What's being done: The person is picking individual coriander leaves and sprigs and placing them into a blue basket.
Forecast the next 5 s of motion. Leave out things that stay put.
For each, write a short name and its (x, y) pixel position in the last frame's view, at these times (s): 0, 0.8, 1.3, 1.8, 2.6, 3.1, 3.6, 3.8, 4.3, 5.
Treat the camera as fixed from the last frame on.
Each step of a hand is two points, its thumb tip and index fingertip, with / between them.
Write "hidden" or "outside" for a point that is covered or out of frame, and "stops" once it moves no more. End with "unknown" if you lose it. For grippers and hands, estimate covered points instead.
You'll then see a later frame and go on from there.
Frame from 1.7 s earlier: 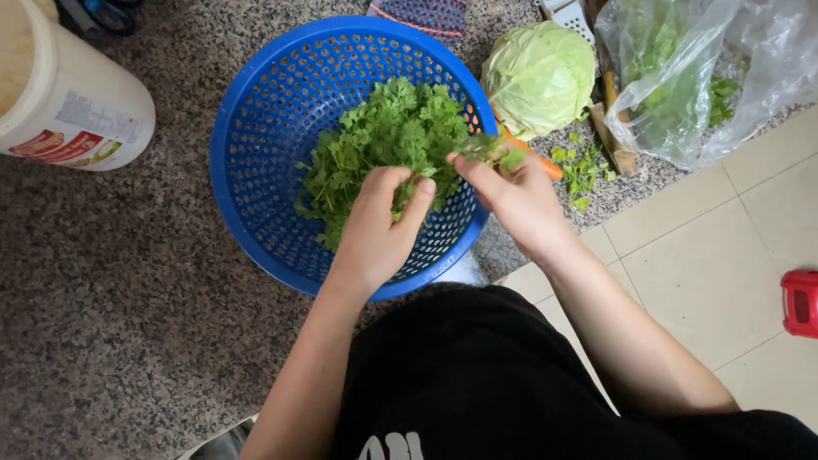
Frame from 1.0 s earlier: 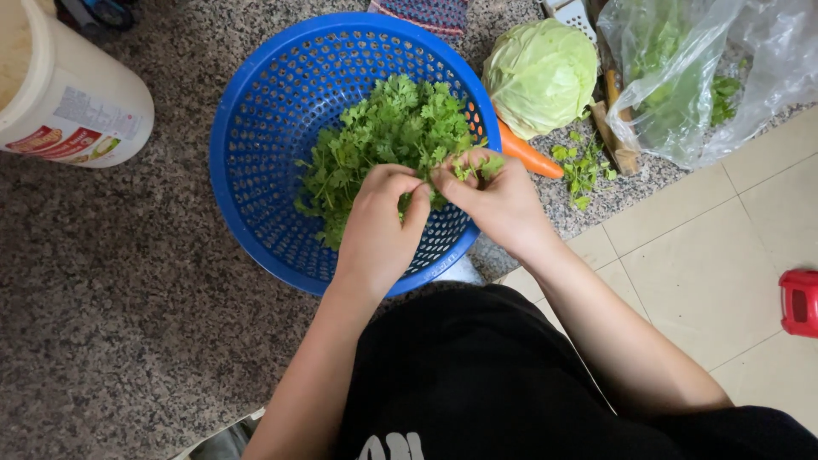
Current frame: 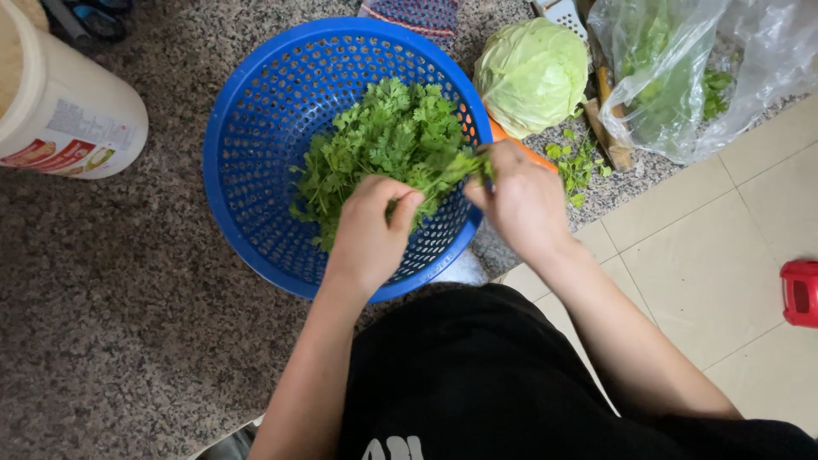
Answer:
leafy coriander sprig: (465, 166) (589, 162) hidden hidden hidden hidden hidden hidden hidden hidden
small coriander sprig: hidden hidden hidden hidden (401, 154) (421, 148) (418, 159) (421, 164) (418, 184) (535, 137)
left hand: (417, 197)/(409, 197) (351, 199)/(333, 169) (313, 140)/(311, 148) (337, 140)/(333, 140) (397, 174)/(388, 167) (417, 180)/(413, 168) (419, 183)/(410, 178) (422, 195)/(410, 186) (405, 189)/(407, 184) (369, 179)/(364, 157)
right hand: (467, 188)/(483, 158) (607, 160)/(618, 153) (524, 117)/(525, 116) (448, 151)/(445, 146) (417, 164)/(415, 159) (438, 145)/(432, 153) (436, 163)/(429, 166) (437, 173)/(436, 173) (429, 197)/(438, 180) (532, 154)/(540, 149)

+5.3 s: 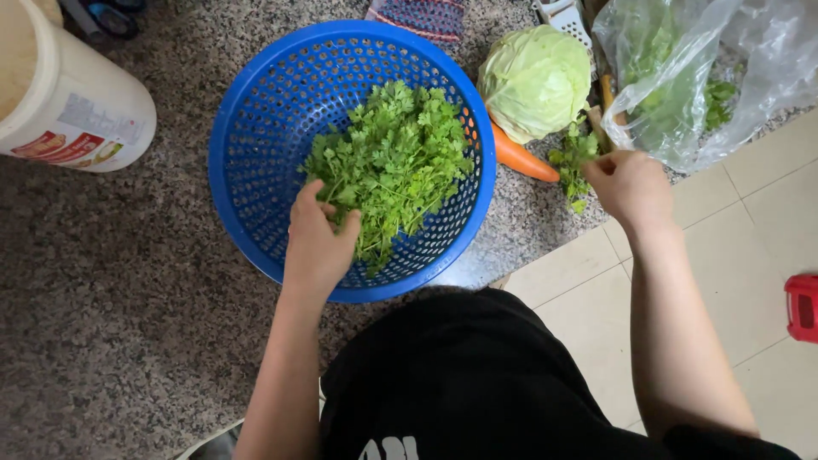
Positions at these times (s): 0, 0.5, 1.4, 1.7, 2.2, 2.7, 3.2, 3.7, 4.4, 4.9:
bunch of green coriander: (389, 164) (396, 162) (401, 164) (405, 162) (391, 164) (384, 166) (369, 168) (370, 178) (376, 162) (376, 162)
yellowish coriander sprig: hidden hidden hidden hidden hidden hidden (395, 161) (372, 143) (439, 103) (500, 140)
left hand: (354, 214)/(318, 182) (381, 228)/(325, 155) (375, 170)/(340, 149) (398, 197)/(355, 137) (348, 183)/(337, 145) (343, 192)/(332, 164) (345, 196)/(342, 168) (353, 204)/(344, 167) (337, 200)/(269, 148) (399, 185)/(398, 174)
right hand: (586, 167)/(597, 169) (520, 151)/(526, 143) (484, 175)/(497, 112) (496, 165)/(493, 116) (495, 168)/(490, 119) (485, 168)/(483, 120) (394, 178)/(407, 176) (386, 140)/(380, 133) (466, 103)/(461, 108) (532, 107)/(533, 114)

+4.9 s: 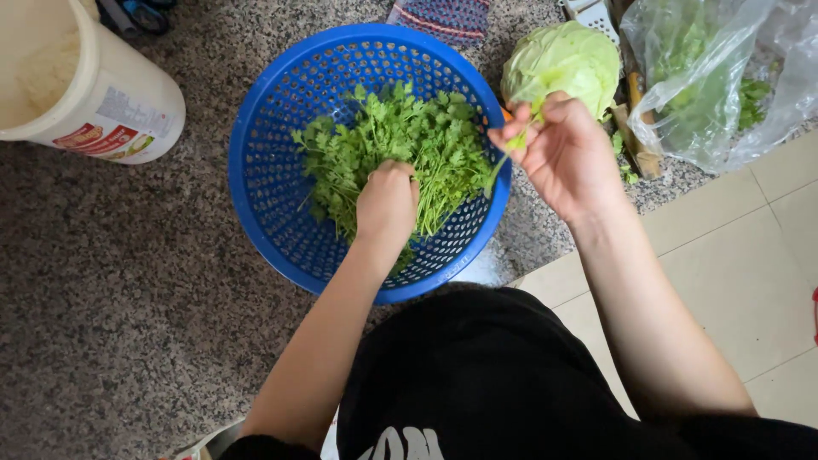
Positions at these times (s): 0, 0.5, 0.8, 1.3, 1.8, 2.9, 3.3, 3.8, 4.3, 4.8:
yellowish coriander sprig: (516, 138) (476, 147) (446, 145) (608, 119) hidden hidden hidden hidden hidden hidden
handful of yellowish coriander sprigs: hidden hidden hidden hidden hidden (446, 141) (516, 134) (537, 135) (502, 144) (526, 141)
left hand: (414, 181)/(413, 171) (397, 165)/(400, 169) (420, 167)/(435, 164) (411, 173)/(411, 168) (400, 171)/(400, 173) (409, 160)/(428, 162) (420, 184)/(420, 175) (433, 183)/(432, 182) (423, 163)/(429, 160) (453, 184)/(450, 164)
right hand: (550, 104)/(551, 112) (487, 156)/(475, 142) (452, 161)/(447, 162) (618, 116)/(626, 124) (575, 134)/(570, 123) (456, 142)/(439, 149) (522, 124)/(517, 114) (543, 131)/(527, 117) (488, 161)/(474, 151) (529, 122)/(514, 130)

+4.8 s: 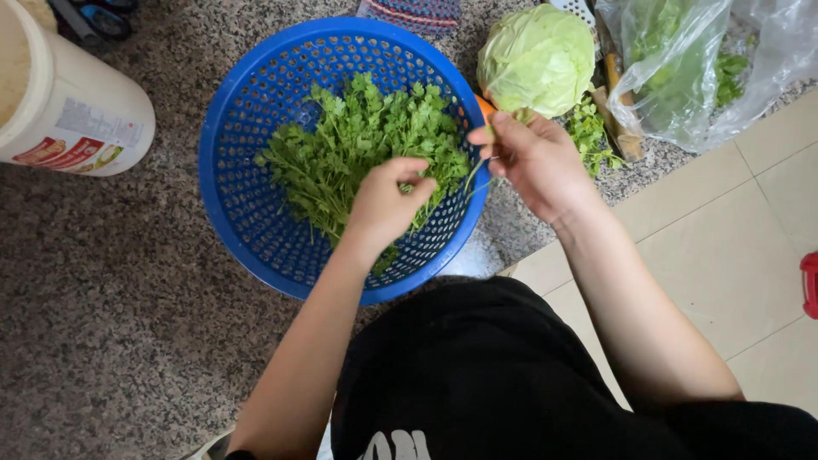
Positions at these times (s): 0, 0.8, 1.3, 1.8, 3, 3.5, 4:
handful of yellowish coriander sprigs: (501, 133) (465, 150) (431, 165) (479, 139) (521, 125) (475, 145) (487, 134)
left hand: (432, 180)/(428, 160) (395, 161)/(400, 162) (402, 171)/(409, 172) (390, 159)/(399, 154) (417, 185)/(419, 179) (418, 178)/(412, 176) (356, 160)/(356, 148)
right hand: (502, 113)/(488, 122) (447, 162)/(445, 161) (417, 182)/(416, 178) (469, 147)/(458, 159) (506, 124)/(514, 151) (466, 153)/(446, 156) (475, 139)/(455, 133)

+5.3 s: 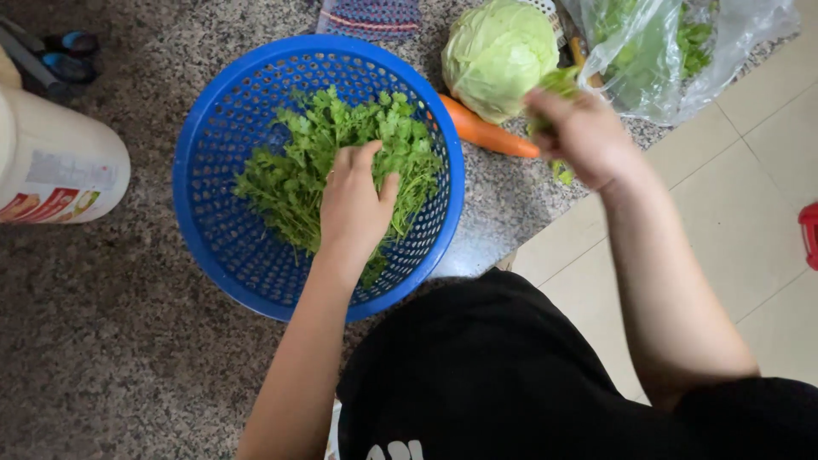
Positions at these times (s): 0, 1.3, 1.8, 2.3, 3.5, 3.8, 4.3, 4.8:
thin coriander sprig: hidden hidden (407, 180) (412, 184) (395, 193) (389, 186) (345, 183) (431, 156)
left hand: (395, 174)/(382, 142) (414, 189)/(407, 183) (403, 196)/(401, 193) (405, 205)/(402, 196) (380, 192)/(392, 185) (380, 193)/(385, 187) (333, 183)/(343, 185) (450, 187)/(443, 174)
right hand: (534, 95)/(530, 109) (468, 138)/(460, 133) (453, 166)/(444, 163) (415, 198)/(418, 196) (416, 188)/(410, 194) (404, 203)/(395, 183) (412, 204)/(407, 188) (451, 175)/(440, 169)

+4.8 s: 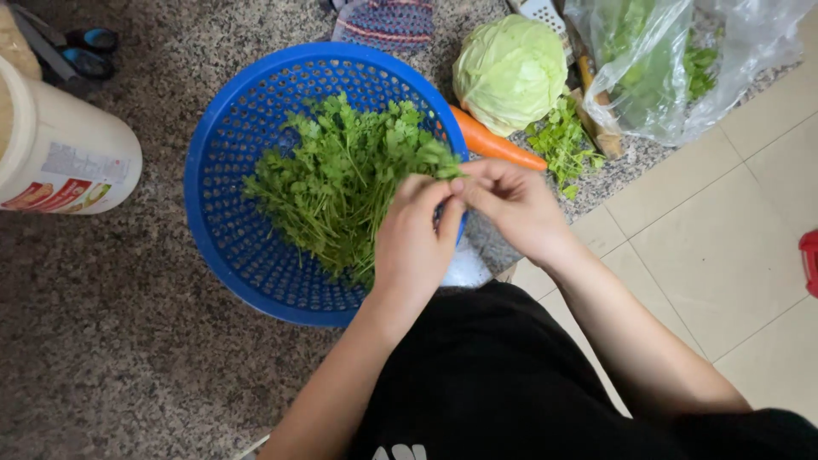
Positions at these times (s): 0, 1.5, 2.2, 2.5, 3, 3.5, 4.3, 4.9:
bunch of green coriander: (348, 176) (344, 187) (340, 182) (336, 181) (327, 184) (334, 182) (332, 184) (327, 185)
yellowish coriander leaves: hidden hidden hidden hidden (385, 180) (401, 160) (459, 118) (395, 187)
left hand: (460, 197)/(453, 185) (352, 212)/(353, 202) (360, 216)/(363, 189) (363, 218)/(362, 188) (369, 212)/(352, 172) (384, 227)/(350, 174) (394, 220)/(348, 179) (399, 221)/(361, 183)
right hand: (460, 186)/(449, 179) (414, 201)/(406, 191) (406, 195)/(416, 178) (394, 198)/(392, 180) (399, 183)/(397, 182) (414, 169)/(412, 170) (470, 120)/(464, 121) (377, 198)/(382, 189)

